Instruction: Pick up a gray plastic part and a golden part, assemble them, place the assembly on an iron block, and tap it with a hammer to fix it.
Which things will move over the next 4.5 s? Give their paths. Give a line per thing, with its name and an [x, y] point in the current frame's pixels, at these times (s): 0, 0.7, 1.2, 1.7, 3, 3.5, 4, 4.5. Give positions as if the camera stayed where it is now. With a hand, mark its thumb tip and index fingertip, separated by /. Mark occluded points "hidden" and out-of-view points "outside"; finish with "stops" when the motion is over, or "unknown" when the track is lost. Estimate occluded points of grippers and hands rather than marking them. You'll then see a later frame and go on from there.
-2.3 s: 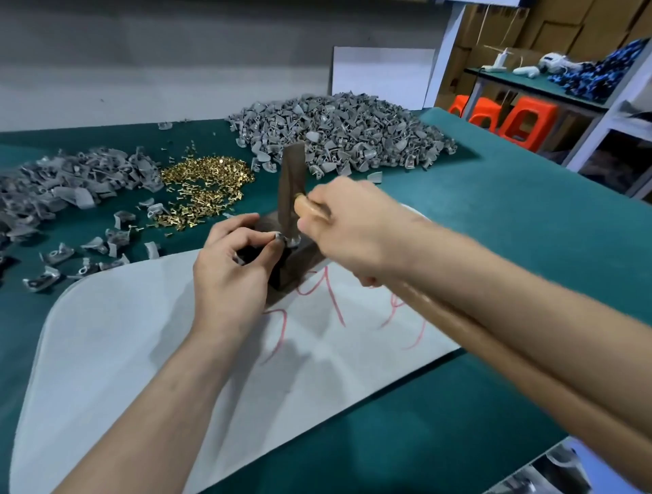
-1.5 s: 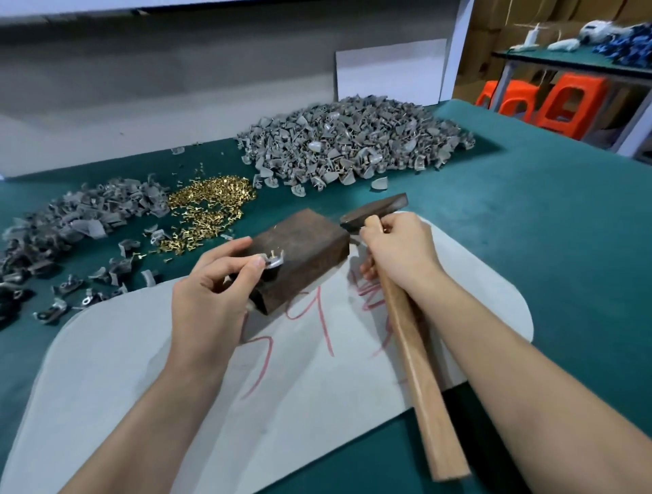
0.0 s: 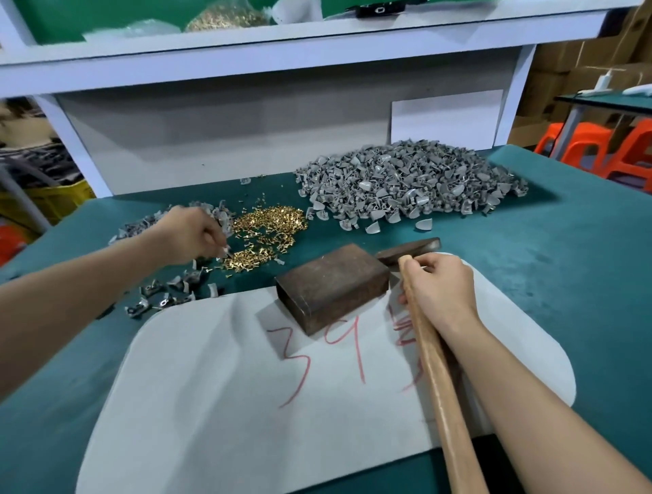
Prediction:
wooden-handled hammer: [427, 343] [420, 350] [404, 372] stops
gray plastic part: [223, 251] [238, 255] [348, 274] [335, 278] [343, 275] [343, 274] [339, 274] [330, 272]
left hand: [222, 252]/[227, 250] [245, 253]/[243, 244] [336, 270]/[339, 253] [326, 262]/[315, 261] [338, 276]/[341, 276] [346, 280]/[346, 270] [335, 271]/[337, 250] [325, 267]/[334, 250]
right hand: [409, 256]/[401, 278] [408, 255]/[409, 269] [350, 283]/[345, 267] [347, 276]/[343, 253] [353, 280]/[346, 277] [349, 279]/[348, 277] [347, 273]/[347, 271] [339, 278]/[338, 274]

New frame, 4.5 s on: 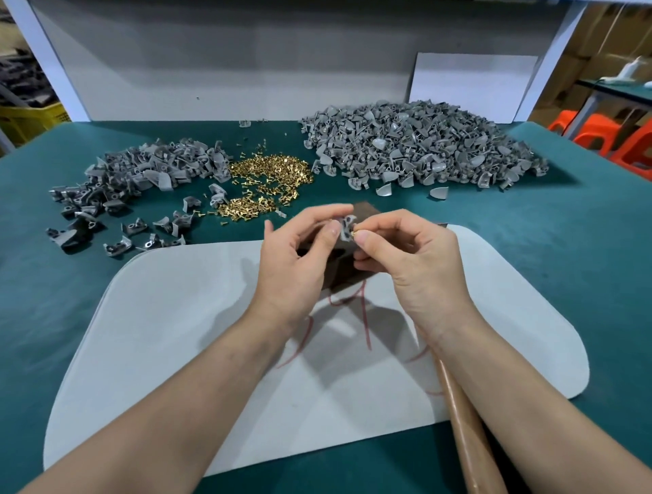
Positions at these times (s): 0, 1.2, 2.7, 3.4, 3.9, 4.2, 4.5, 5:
gray plastic part: [346, 227] [356, 228] [358, 231] [363, 236] stops
small golden pin: [352, 233] [365, 231] [366, 234] [370, 240] [370, 244] stops
left hand: [342, 221]/[355, 203] [373, 238]/[365, 207] [373, 238]/[365, 212] [379, 246]/[376, 215] [379, 250]/[379, 212] stops
right hand: [355, 235]/[357, 229] [365, 233]/[366, 228] [368, 233]/[370, 235] [369, 243]/[373, 245] [367, 246]/[372, 249] stops

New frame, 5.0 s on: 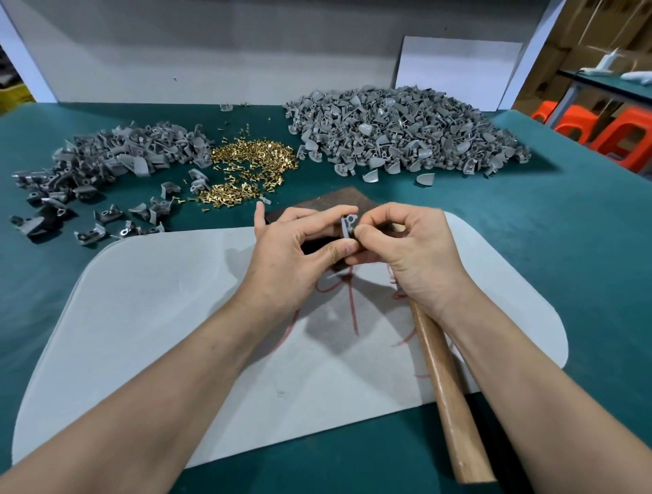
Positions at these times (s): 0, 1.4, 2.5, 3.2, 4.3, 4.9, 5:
wooden-handled hammer: [421, 310] [422, 299] [452, 278] [449, 283] [454, 273] [446, 265] [438, 294]
gray plastic part: [348, 225] [321, 220] [327, 219] stops
small golden pin: [354, 231] hidden [326, 218] stops
left hand: [365, 237]/[365, 200] [325, 215]/[329, 208] [314, 220]/[320, 209] [316, 218]/[321, 213] stops
right hand: [352, 229]/[355, 235] [394, 241]/[425, 240] [352, 156]/[358, 210] [352, 153]/[361, 200] [357, 148]/[367, 195] [402, 151]/[386, 188] [412, 198]/[398, 221]

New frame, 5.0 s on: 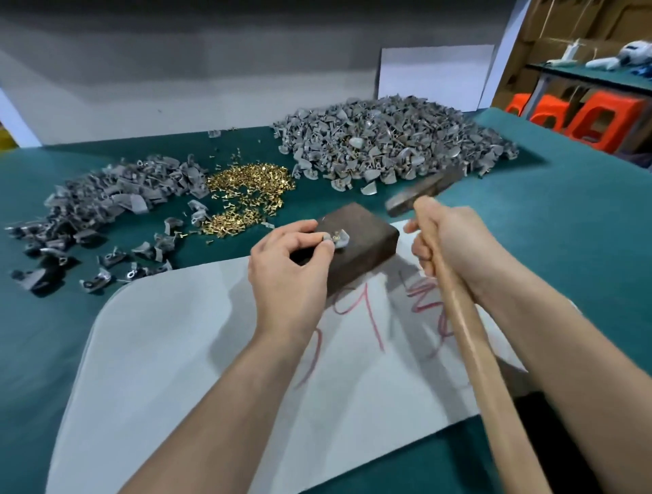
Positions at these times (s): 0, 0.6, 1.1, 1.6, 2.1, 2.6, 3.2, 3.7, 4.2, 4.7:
wooden-handled hammer: [458, 304] [463, 317] [466, 309] [462, 308] [460, 311] [461, 311] [482, 345] stops
gray plastic part: hidden hidden hidden hidden hidden [162, 221] [378, 226] [366, 239] stops
small golden pin: hidden hidden hidden hidden hidden hidden hidden [354, 209] [367, 213] [367, 212]
left hand: [328, 240]/[332, 237] [343, 235]/[338, 251] [255, 208]/[253, 195] [228, 196]/[249, 207] [136, 229]/[158, 209] [175, 234]/[174, 235] [359, 231]/[374, 218] [345, 209]/[355, 187] [364, 214]/[367, 195] [361, 214]/[365, 192]
right hand: [416, 208]/[406, 233] [431, 223]/[443, 232] [434, 223]/[448, 232] [433, 223]/[445, 231] [432, 225]/[445, 233] [431, 227]/[446, 232] [381, 228]/[374, 206] [379, 231]/[358, 211] [372, 216]/[369, 212] [371, 214]/[369, 210]

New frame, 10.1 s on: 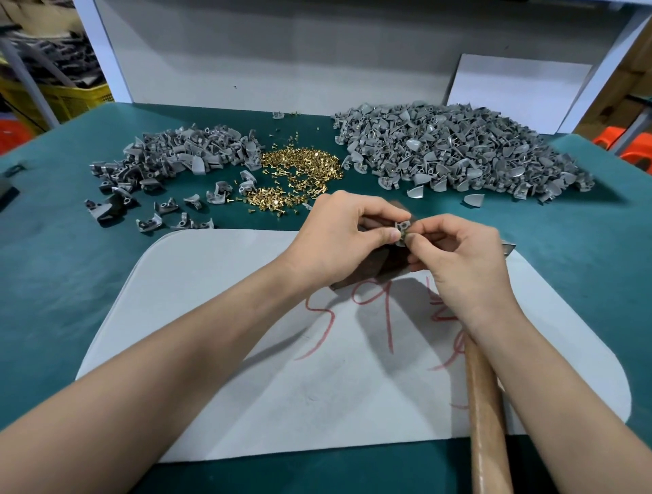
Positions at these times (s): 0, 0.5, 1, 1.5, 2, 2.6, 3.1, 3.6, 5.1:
wooden-handled hammer: [475, 346] [475, 346] [475, 346] [475, 346] [475, 346] [475, 346] [475, 346] [475, 346] [525, 293]
gray plastic part: [402, 232] [403, 230] [402, 231] [402, 231] [403, 232] [403, 231] [404, 222] [403, 219] [383, 228]
small golden pin: [405, 235] [406, 232] [406, 234] [405, 234] [406, 236] [405, 236] [408, 227] [408, 223] [382, 226]
left hand: [393, 232]/[404, 214] [392, 229]/[404, 211] [391, 230]/[405, 211] [391, 229]/[406, 212] [393, 231]/[406, 214] [392, 230]/[405, 212] [393, 228]/[405, 201] [397, 233]/[413, 193] [374, 224]/[376, 220]
right hand: [405, 237]/[404, 236] [411, 232]/[406, 231] [407, 235]/[404, 237] [405, 237]/[406, 238] [402, 235]/[403, 237] [403, 236]/[402, 238] [410, 229]/[405, 229] [411, 226]/[407, 226] [418, 184]/[439, 200]

